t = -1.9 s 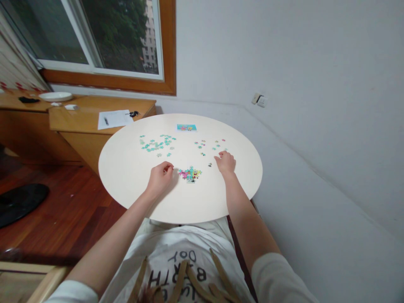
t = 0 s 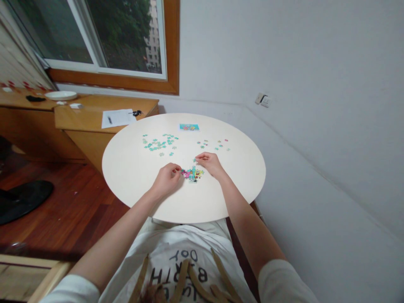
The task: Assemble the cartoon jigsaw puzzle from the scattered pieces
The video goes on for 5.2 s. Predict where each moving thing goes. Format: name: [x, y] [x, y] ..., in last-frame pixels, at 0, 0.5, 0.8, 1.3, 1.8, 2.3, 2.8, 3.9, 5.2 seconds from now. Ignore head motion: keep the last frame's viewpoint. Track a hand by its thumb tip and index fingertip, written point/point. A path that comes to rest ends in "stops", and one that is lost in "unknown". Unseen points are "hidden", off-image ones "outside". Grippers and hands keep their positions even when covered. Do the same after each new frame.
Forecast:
teal jigsaw piece: [195, 161] [190, 166] stops
left hand: [177, 173]/[182, 172] [183, 179]/[188, 174] [184, 179]/[188, 174] [184, 179]/[188, 174] [184, 178]/[188, 173] [189, 179]/[189, 169] [185, 173]/[186, 169] [187, 176]/[189, 169] [173, 166]/[176, 164]
right hand: [194, 160]/[196, 159] [189, 166]/[190, 165] [189, 167]/[190, 167] [190, 167]/[189, 167] [191, 166]/[191, 162] [192, 167]/[192, 162] [198, 158]/[198, 156] [205, 155]/[205, 155] [218, 151]/[218, 150]

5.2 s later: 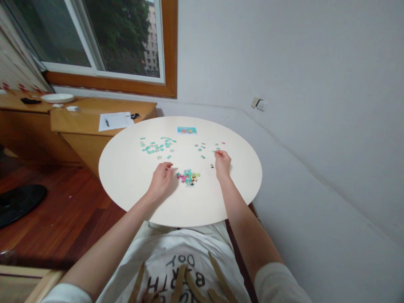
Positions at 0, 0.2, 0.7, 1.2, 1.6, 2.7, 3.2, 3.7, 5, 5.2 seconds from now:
teal and pink jigsaw piece: [203, 147] [203, 147] [203, 147] [203, 147] [203, 147] [203, 148] [205, 151] [193, 150] [182, 169] [182, 170]
left hand: [171, 169]/[173, 167] [171, 169]/[174, 167] [171, 171]/[174, 168] [171, 171]/[174, 168] [171, 171]/[175, 168] [172, 173]/[177, 171] [173, 174]/[178, 172] [174, 175]/[179, 177] [180, 178]/[179, 178] [180, 178]/[179, 178]
right hand: [216, 154]/[215, 153] [218, 154]/[218, 152] [220, 154]/[219, 153] [218, 154]/[217, 153] [216, 154]/[216, 153] [201, 147]/[201, 147] [205, 152]/[205, 151] [194, 152]/[194, 151] [181, 170]/[182, 169] [181, 170]/[182, 170]

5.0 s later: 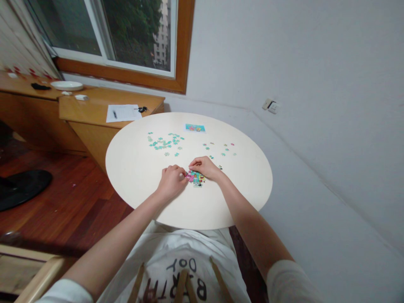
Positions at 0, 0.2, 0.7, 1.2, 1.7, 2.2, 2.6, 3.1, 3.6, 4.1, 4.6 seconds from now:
left hand: [187, 177]/[186, 177] [187, 177]/[186, 177] [187, 177]/[186, 177] [188, 177]/[191, 172] [189, 173]/[191, 165] [185, 169]/[186, 163] [180, 166]/[182, 167] [180, 167]/[181, 168] [180, 167]/[181, 168] [196, 187]/[196, 172] [194, 185]/[195, 172]
right hand: [188, 169]/[190, 168] [188, 169]/[190, 169] [190, 170]/[189, 170] [190, 170]/[189, 168] [201, 155]/[202, 156] [215, 149]/[216, 151] [224, 147]/[223, 151] [226, 150]/[227, 151] [229, 152]/[228, 151] stops

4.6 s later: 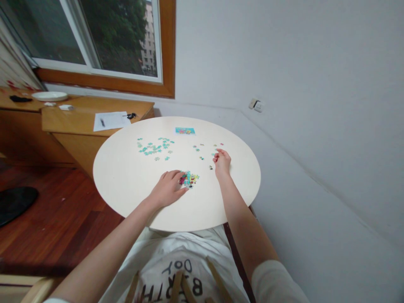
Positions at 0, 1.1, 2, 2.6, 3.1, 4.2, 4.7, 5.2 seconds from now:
light turquoise jigsaw piece: [213, 155] [213, 155] [211, 151] [203, 152] [203, 154] stops
left hand: [186, 187]/[186, 174] [189, 182]/[188, 174] [201, 191]/[200, 179] [197, 186]/[199, 175] [196, 183]/[197, 171] [195, 181]/[197, 172] [191, 175]/[197, 172] [191, 175]/[196, 173]
right hand: [218, 152]/[218, 150] [216, 153]/[216, 150] [213, 157]/[213, 154] [204, 152]/[201, 153] [205, 154]/[203, 155] [216, 148]/[213, 148] [231, 149]/[228, 148] [226, 154]/[224, 153]

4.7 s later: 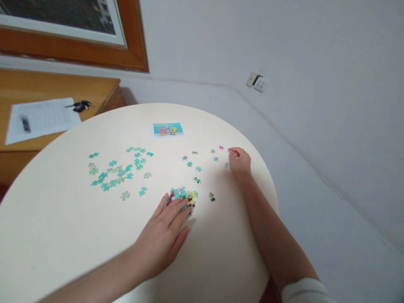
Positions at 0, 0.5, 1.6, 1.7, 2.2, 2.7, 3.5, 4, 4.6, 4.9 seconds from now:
left hand: [184, 224]/[193, 210] [184, 222]/[191, 210] [182, 222]/[190, 214] [181, 222]/[189, 214] [181, 222]/[189, 215] [181, 222]/[189, 215] [181, 222]/[190, 214] [181, 221]/[191, 214] [164, 195]/[163, 200] [159, 193]/[161, 198]
right hand: [233, 154]/[228, 151] [226, 160]/[223, 158] [225, 167]/[228, 164] [225, 167]/[228, 164] [224, 167]/[228, 164] [224, 165]/[228, 163] [224, 163]/[225, 164] stops

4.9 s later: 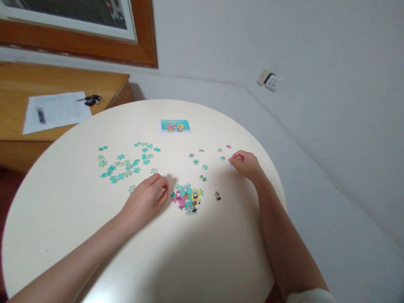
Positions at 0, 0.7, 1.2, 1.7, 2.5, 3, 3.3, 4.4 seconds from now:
left hand: [164, 189]/[166, 194] [146, 179]/[142, 181] [158, 200]/[168, 200] [158, 204]/[167, 202] [160, 202]/[169, 204] [161, 201]/[171, 205] [161, 200]/[171, 204] [161, 200]/[172, 202]
right hand: [231, 160]/[232, 161] [230, 160]/[230, 161] [216, 187]/[208, 190] [218, 192]/[208, 195] stops

